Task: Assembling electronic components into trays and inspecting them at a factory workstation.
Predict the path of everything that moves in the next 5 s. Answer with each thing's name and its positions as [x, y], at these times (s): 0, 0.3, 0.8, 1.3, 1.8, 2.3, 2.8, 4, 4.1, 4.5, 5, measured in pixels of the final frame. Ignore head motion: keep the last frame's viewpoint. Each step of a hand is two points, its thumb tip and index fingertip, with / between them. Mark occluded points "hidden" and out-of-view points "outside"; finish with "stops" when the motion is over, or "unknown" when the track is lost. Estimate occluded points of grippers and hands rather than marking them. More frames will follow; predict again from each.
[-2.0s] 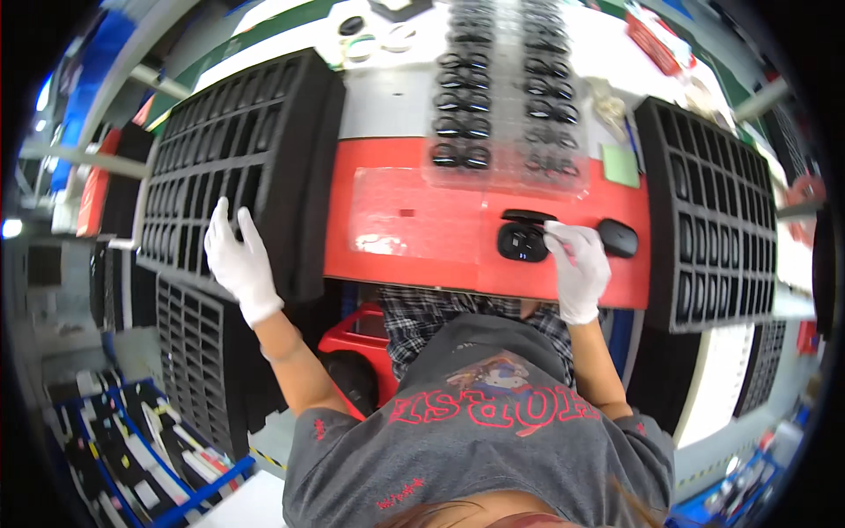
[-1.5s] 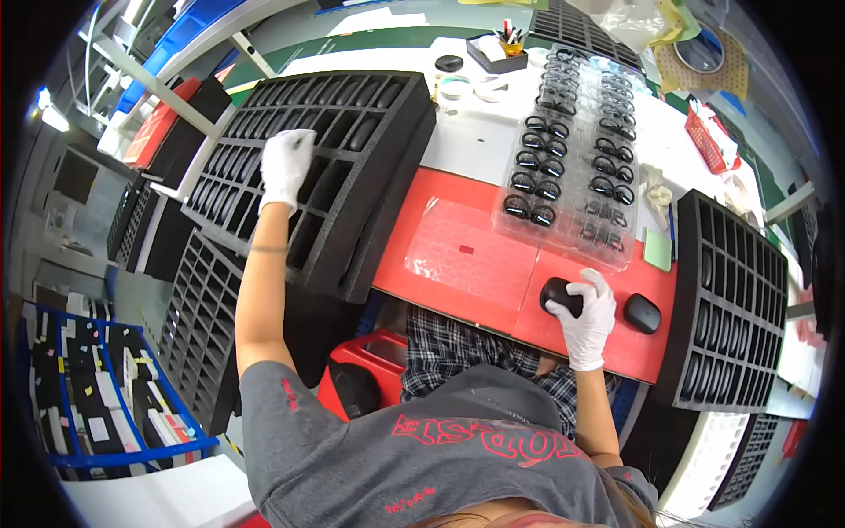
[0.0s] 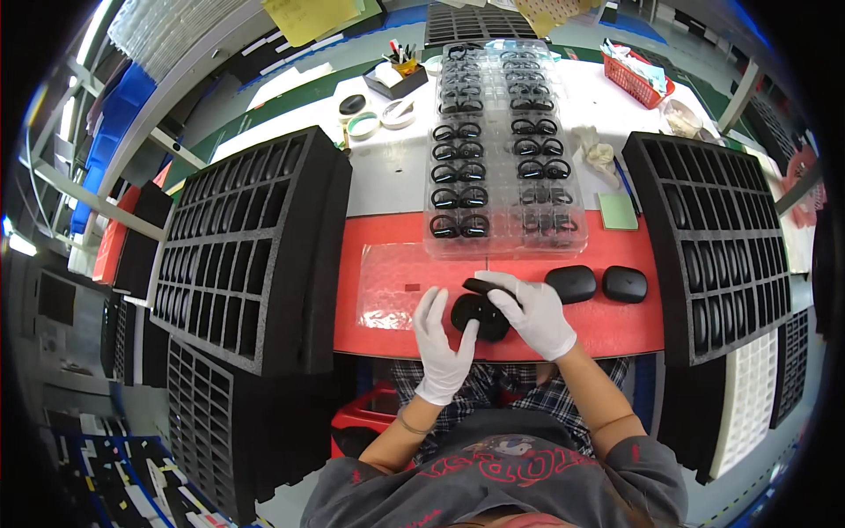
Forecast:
black earbud charging case: [570, 284] [570, 284] [570, 284] [570, 284] [570, 284] [570, 284] [564, 320] hidden hidden hidden hidden
black earbud charging case: [479, 312] [488, 294] [479, 294] [484, 294] [482, 303] [485, 306] [481, 299] [633, 135] [633, 143] hidden hidden
black ear-hook earbud: [474, 227] [473, 229] [480, 255] [486, 281] [492, 306] [495, 303] hidden hidden hidden hidden hidden
black ear-hook earbud: [445, 227] [445, 227] [443, 223] [474, 304] [475, 315] [475, 315] hidden hidden hidden hidden hidden
left hand: [468, 315]/[446, 292] [492, 314]/[492, 289] [441, 236]/[438, 221] [481, 320]/[486, 308] [487, 347]/[482, 337] [451, 328]/[463, 315] [466, 321]/[462, 304] [619, 140]/[642, 123] [618, 146]/[645, 137] [644, 170]/[650, 141] [360, 135]/[348, 127]
right hand: [492, 295]/[485, 275] [466, 242]/[471, 222] [494, 298]/[497, 280] [505, 296]/[509, 271] [502, 320]/[497, 300] [540, 299]/[535, 286] [559, 337]/[584, 303] [667, 192]/[684, 184] [662, 203]/[679, 174] [656, 203]/[676, 179] [664, 206]/[681, 188]

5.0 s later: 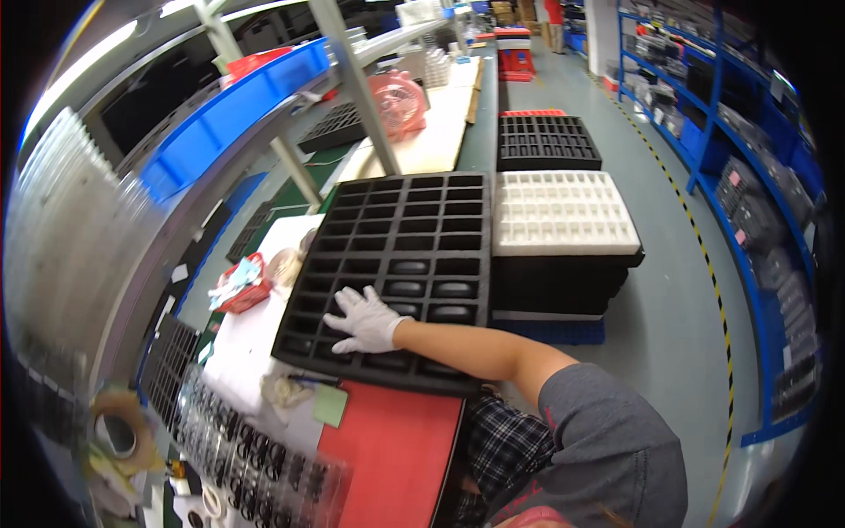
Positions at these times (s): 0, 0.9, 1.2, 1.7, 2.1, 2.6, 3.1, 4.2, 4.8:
black ear-hook earbud: [278, 521] [278, 521] [278, 521] [278, 521] [278, 521] [278, 521] [278, 521] hidden [380, 513]
right hand: [337, 352]/[331, 318] outside outside outside outside [356, 431]/[335, 433] [391, 510]/[366, 512] [282, 523]/[279, 516] [392, 515]/[365, 506]

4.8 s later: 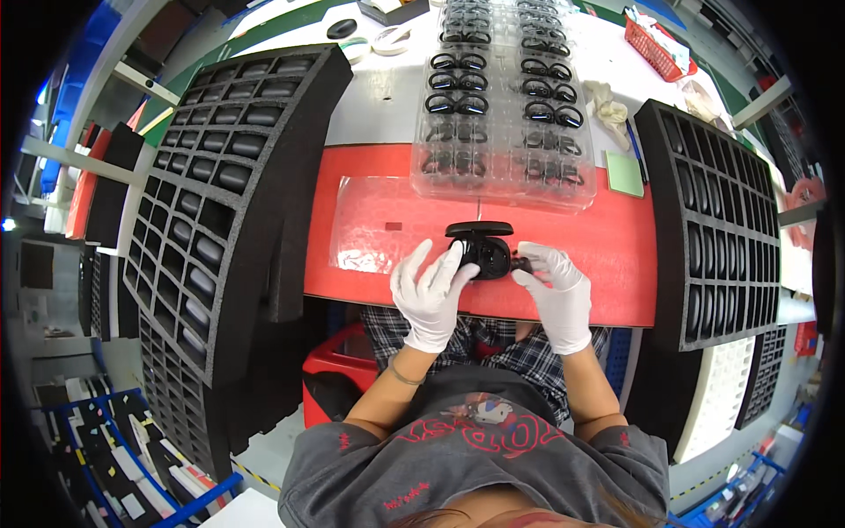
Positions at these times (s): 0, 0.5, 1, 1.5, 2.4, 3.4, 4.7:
black earbud charging case: [481, 253] [470, 252] [463, 265] [618, 255] stops
black earbud charging case: hidden hidden [215, 242] [265, 242] [460, 250] [461, 249] [416, 241]
black ear-hook earbud: [520, 263] [478, 256] hidden hidden hidden hidden hidden
black ear-hook earbud: [471, 106] [471, 106] [471, 106] [471, 106] hidden [474, 249] hidden
left hand: [467, 267]/[458, 245] [212, 254]/[198, 240] [216, 267]/[216, 233] [261, 261]/[255, 222] [448, 237]/[436, 203] [448, 280]/[441, 255] [200, 306]/[169, 297]
right hand: [517, 276]/[526, 244] [488, 267]/[480, 251] [475, 287]/[469, 225] [536, 280]/[543, 216] [430, 144]/[428, 111] [472, 263]/[488, 212] [540, 232]/[547, 203]

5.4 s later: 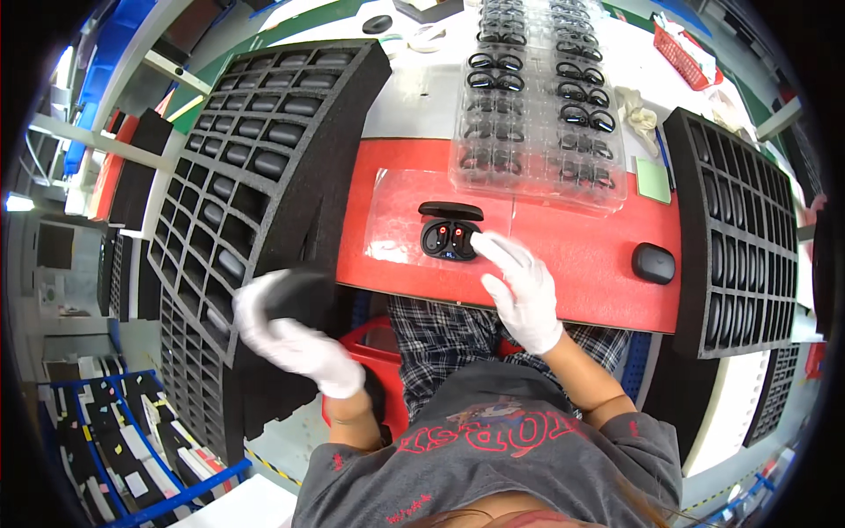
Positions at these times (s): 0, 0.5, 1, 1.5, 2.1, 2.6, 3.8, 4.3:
black earbud charging case: [652, 263] [652, 263] [652, 263] [652, 263] [650, 262] [610, 272] [688, 313] hidden
black earbud charging case: [452, 235] [452, 235] [452, 235] [452, 235] [452, 235] [446, 241] [669, 258] hidden
black earbud charging case: [298, 298] [558, 272] [561, 257] [552, 252] [557, 257] [557, 257] [710, 223] hidden
black ear-hook earbud: [574, 116] [574, 116] [573, 115] [542, 256] [541, 264] hidden hidden hidden
black ear-hook earbud: [602, 121] [602, 121] [587, 190] [566, 256] [559, 265] hidden hidden hidden
left hand: [281, 313]/[271, 278] [546, 280]/[536, 233] [565, 270]/[574, 246] [539, 273]/[539, 254] [426, 223]/[415, 195] [448, 266]/[424, 207] [486, 194]/[475, 139] [250, 214]/[224, 216]
right hand: [481, 282]/[485, 238] [586, 253]/[570, 226] [576, 128]/[580, 117] [567, 271]/[561, 237] [651, 258]/[671, 231] [578, 295]/[588, 265] [640, 336]/[657, 291] [747, 201]/[757, 199]

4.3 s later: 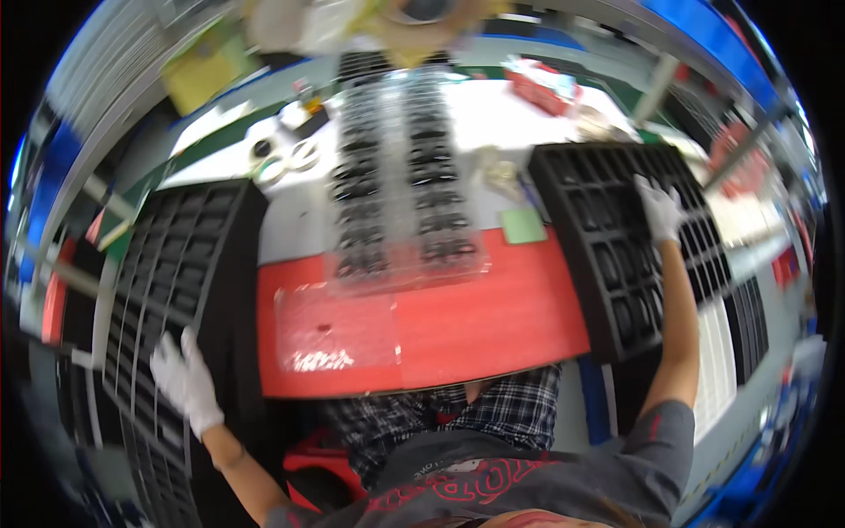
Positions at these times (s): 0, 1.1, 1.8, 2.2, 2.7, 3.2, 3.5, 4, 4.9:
black earbud charging case: hidden [195, 288] [422, 337] [439, 332] [446, 328] [421, 330] [435, 329] stops
black ear-hook earbud: [435, 173] [435, 173] [435, 173] [435, 173] [443, 167] [473, 311] [474, 356] hidden hidden
black ear-hook earbud: [460, 170] [460, 170] [460, 170] [460, 170] [473, 229] [487, 311] [500, 335] [447, 330] hidden
left hand: [186, 333]/[166, 335] [185, 300]/[181, 276] [428, 340]/[416, 316] [423, 343]/[422, 333] [429, 333]/[435, 314] [459, 350]/[442, 331] [467, 358]/[468, 340] [481, 382]/[488, 365] [444, 412]/[442, 411]
right hand: [645, 198]/[657, 190] [561, 294]/[551, 225] [418, 358]/[413, 306] [437, 302]/[432, 292] [445, 175]/[446, 165] [477, 308]/[469, 296] [506, 350]/[494, 322] [456, 340]/[451, 313] [465, 432]/[473, 431]

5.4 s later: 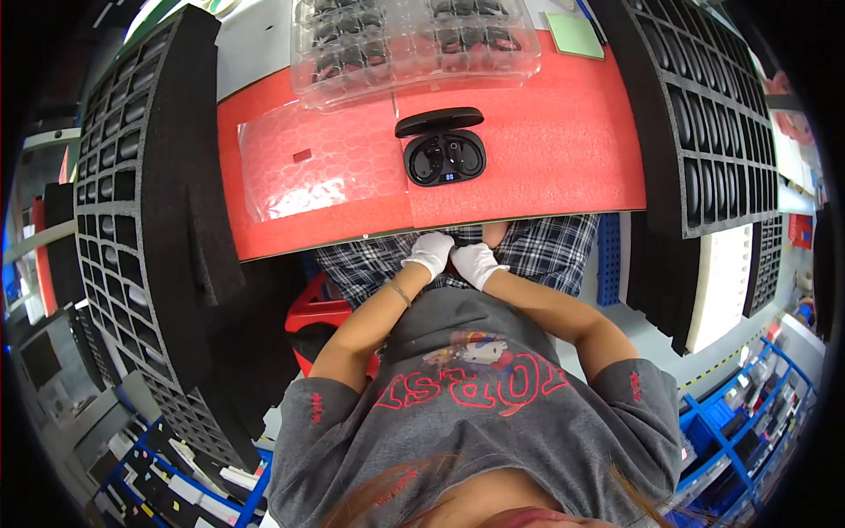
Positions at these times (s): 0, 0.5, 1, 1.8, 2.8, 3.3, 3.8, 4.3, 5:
black earbud charging case: [444, 152] [444, 152] [444, 152] [461, 148] [617, 123] stops
black earbud charging case: hidden hidden hidden hidden [158, 290] [327, 225] [408, 161] [407, 149] [396, 149]
black ear-hook earbud: outside outside outside outside outside outside outside outside [383, 169]
black ear-hook earbud: outside outside outside outside outside outside outside [377, 31] [408, 147]
left hand: [447, 249]/[448, 247] [450, 245]/[450, 245] [457, 265]/[458, 235] [459, 177]/[443, 145] [167, 305]/[152, 278] [311, 209]/[332, 193] [418, 184]/[391, 156] [427, 168]/[416, 136] [405, 184]/[387, 165]
right hand: [459, 257]/[461, 256] [459, 250]/[462, 252] [471, 258]/[473, 256] [481, 143]/[508, 85] [509, 134]/[513, 81] [351, 271]/[275, 251] [404, 138]/[399, 120] outside [393, 151]/[408, 127]

